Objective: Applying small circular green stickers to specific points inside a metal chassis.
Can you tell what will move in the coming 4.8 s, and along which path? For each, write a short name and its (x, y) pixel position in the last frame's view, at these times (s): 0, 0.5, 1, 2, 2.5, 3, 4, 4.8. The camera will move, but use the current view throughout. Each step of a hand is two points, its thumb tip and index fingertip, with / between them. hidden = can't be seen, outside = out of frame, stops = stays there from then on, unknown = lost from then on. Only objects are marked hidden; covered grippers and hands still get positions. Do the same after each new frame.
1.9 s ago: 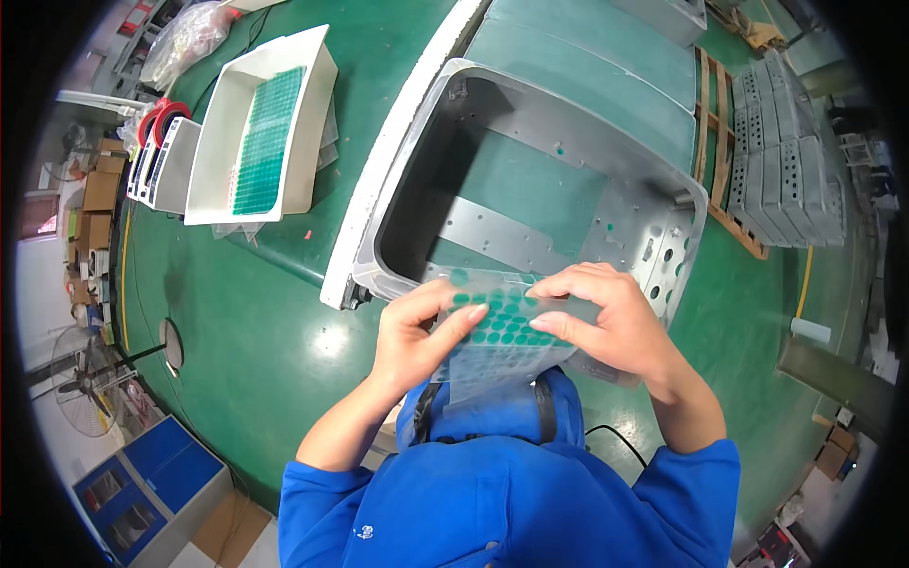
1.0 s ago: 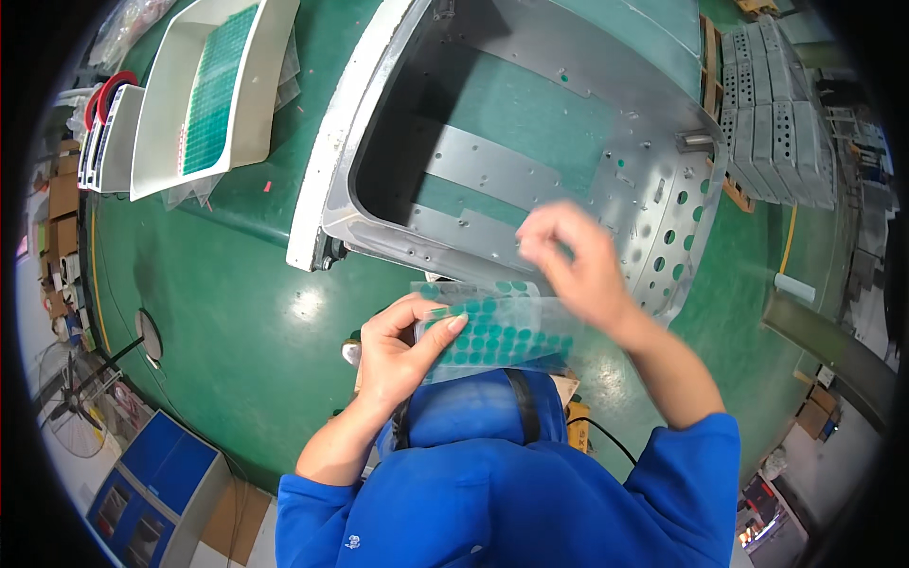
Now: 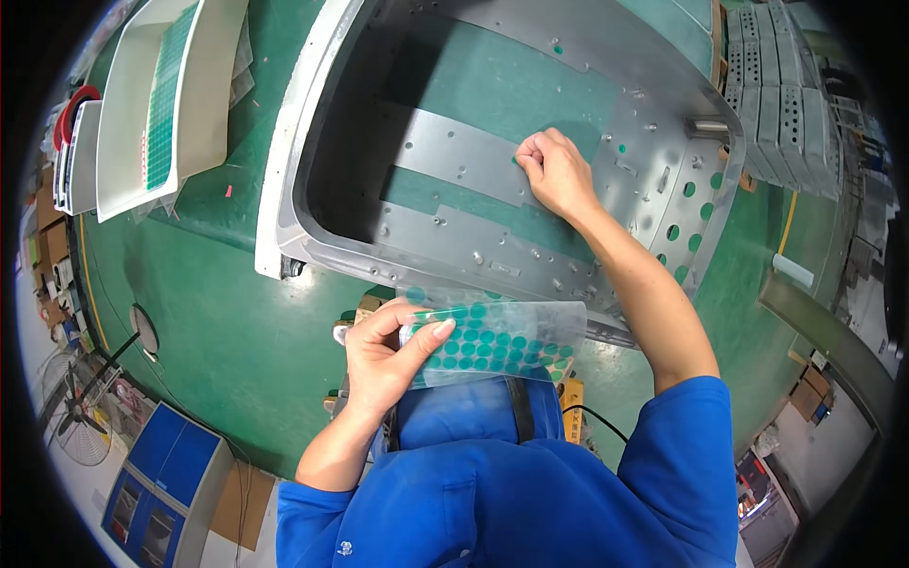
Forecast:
clear sheets of green dot stickers: (494, 339) (481, 341) (472, 351) (491, 355) (493, 355) (479, 347) (456, 379) (443, 364)
left hand: (447, 327)/(440, 321) (435, 336)/(428, 324) (448, 348)/(445, 332) (449, 348)/(444, 338) (453, 347)/(449, 338) (433, 344)/(429, 331) (436, 367)/(431, 360) (397, 363)/(385, 357)
right hand: (525, 157)/(528, 159) (529, 153)/(537, 139) (499, 333)/(493, 324) (530, 190)/(531, 186) (527, 192)/(529, 186) (519, 162)/(542, 158) (476, 342)/(477, 339) (457, 221)/(456, 219)

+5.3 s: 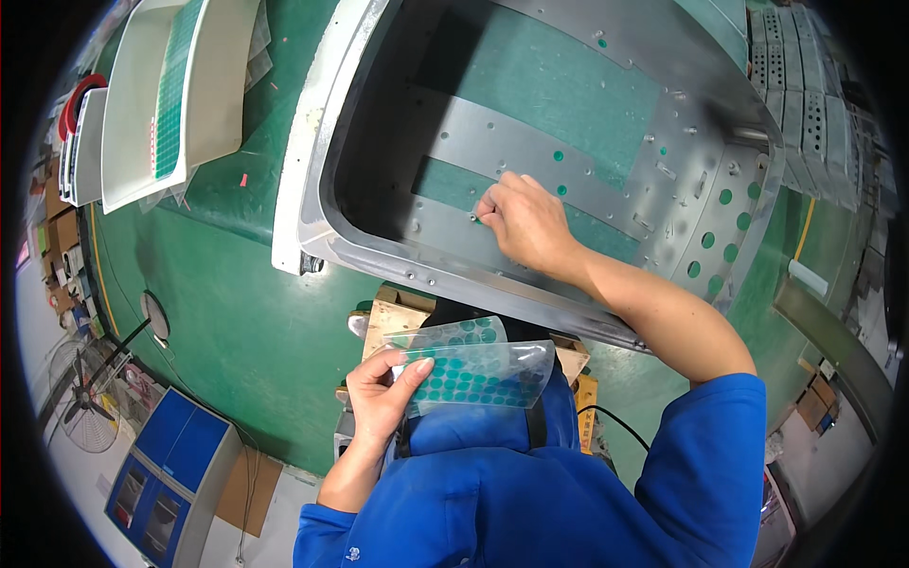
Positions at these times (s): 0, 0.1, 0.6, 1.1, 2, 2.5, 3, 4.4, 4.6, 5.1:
grey metal chassis: (540, 142) (540, 142) (540, 142) (540, 142) (540, 142) (540, 142) (540, 142) (540, 142) (552, 130) (575, 131)
clear sheets of green dot stickers: (474, 369) (475, 369) (474, 375) (455, 420) (470, 262) (516, 270) (513, 267) (516, 261) (515, 269) (260, 334)
left hand: (426, 366)/(414, 360) (428, 365)/(416, 360) (422, 370)/(412, 363) (410, 386)/(407, 362) (421, 199)/(413, 201) (466, 255)/(454, 246) (468, 260)/(455, 245) (469, 252)/(456, 239) (457, 265)/(445, 252) (187, 337)/(190, 336)
right hand: (491, 218)/(491, 213) (491, 218)/(491, 214) (491, 211)/(493, 192) (463, 388)/(455, 369) (474, 137)/(471, 128) (452, 52)/(450, 49) (442, 45)/(440, 42) (462, 52)/(459, 51) (458, 88)/(447, 67) (536, 304)/(553, 253)

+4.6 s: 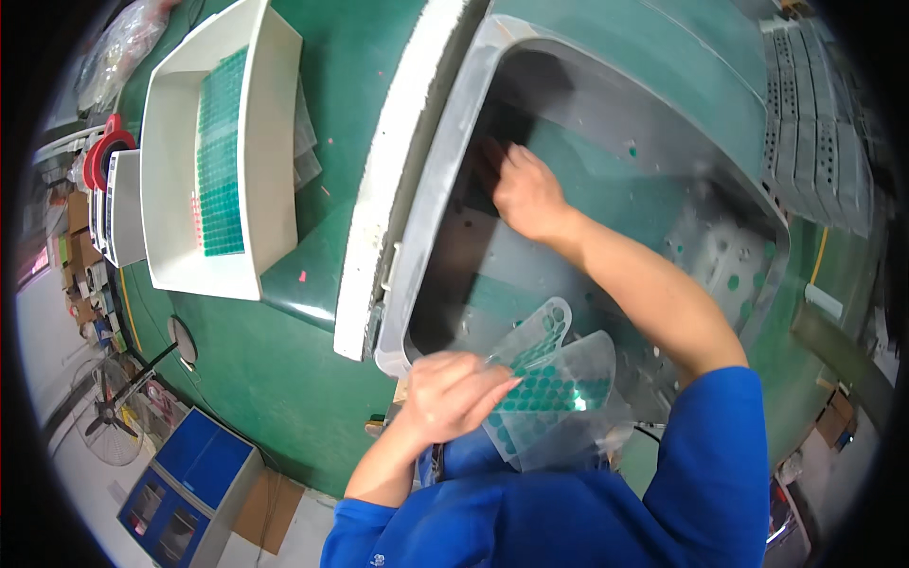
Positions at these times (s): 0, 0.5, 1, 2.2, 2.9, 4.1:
grey metal chassis: (582, 227) (599, 227) (664, 257) (611, 215) stops
clear sheets of green dot stickers: (551, 390) (333, 414) (210, 111) (766, 131) (699, 317) (662, 234)
round green sticker: hidden hidden hidden hidden (683, 271) (629, 99)
left hand: (508, 384)/(500, 378) (265, 418)/(267, 416) (156, 242)/(165, 232) outside (672, 281)/(684, 269) (620, 196)/(613, 195)
right hand: (499, 193)/(488, 170) (564, 400)/(579, 358) (886, 342)/(874, 303) (845, 275)/(876, 204) (709, 273)/(701, 252) (647, 93)/(650, 94)

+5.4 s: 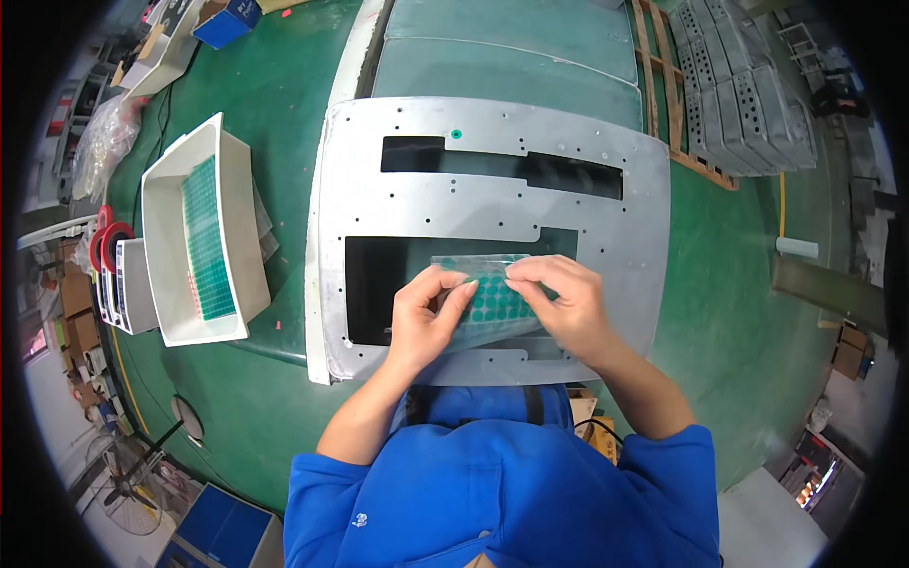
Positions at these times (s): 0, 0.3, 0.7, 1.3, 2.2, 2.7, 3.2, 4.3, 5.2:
clear sheets of green dot stickers: (490, 301) (502, 290) (501, 288) (495, 295) (496, 304) (491, 302) (482, 355) (538, 358) (448, 466)
round green sticker: hidden hidden hidden hidden hidden hidden (479, 345) (591, 291) (596, 299)
left hand: (471, 287)/(468, 288) (462, 268)/(460, 272) (462, 268)/(460, 273) (453, 284)/(450, 287) (455, 290)/(449, 297) (451, 290)/(445, 296) (466, 348)/(463, 343) (510, 337)/(502, 339) (428, 464)/(424, 460)
right hand: (521, 282)/(518, 276) (536, 206)/(535, 207) (532, 195)/(533, 198) (520, 200)/(531, 187) (514, 223)/(516, 224) (510, 224)/(516, 223) (498, 336)/(495, 325) (598, 293)/(600, 291) (467, 459)/(466, 438)

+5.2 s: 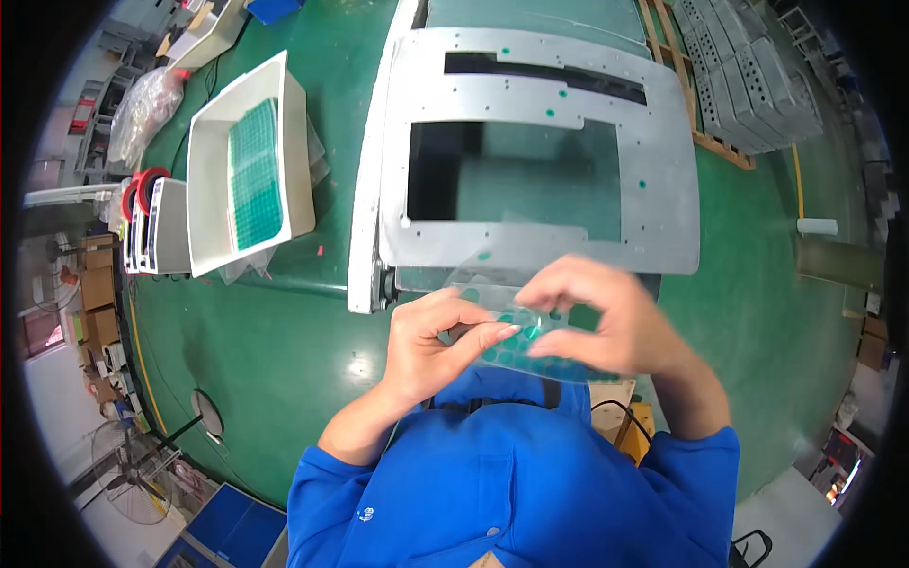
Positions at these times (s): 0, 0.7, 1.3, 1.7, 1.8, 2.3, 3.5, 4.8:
clear sheets of green dot stickers: (525, 329) (493, 376) (526, 339) (530, 337) (530, 337) (518, 336) (407, 319) (422, 301)
round green sticker: hidden (489, 358) (558, 240) (556, 239) (555, 238) (553, 241) (511, 243) hidden
round green sticker: hidden hidden hidden hidden hidden hidden (411, 295) (427, 166)
left hand: (501, 329)/(496, 324) (484, 357)/(484, 356) (494, 319)/(494, 320) (496, 314)/(497, 316) (496, 313)/(496, 314) (476, 313)/(475, 315) (387, 310)/(381, 306) (391, 294)/(386, 295)
right hand: (549, 313)/(546, 289) (503, 353)/(504, 349) (570, 240)/(569, 241) (566, 237)/(566, 241) (566, 238)/(566, 241) (564, 238)/(572, 231) (419, 302)/(417, 292) (431, 165)/(432, 164)

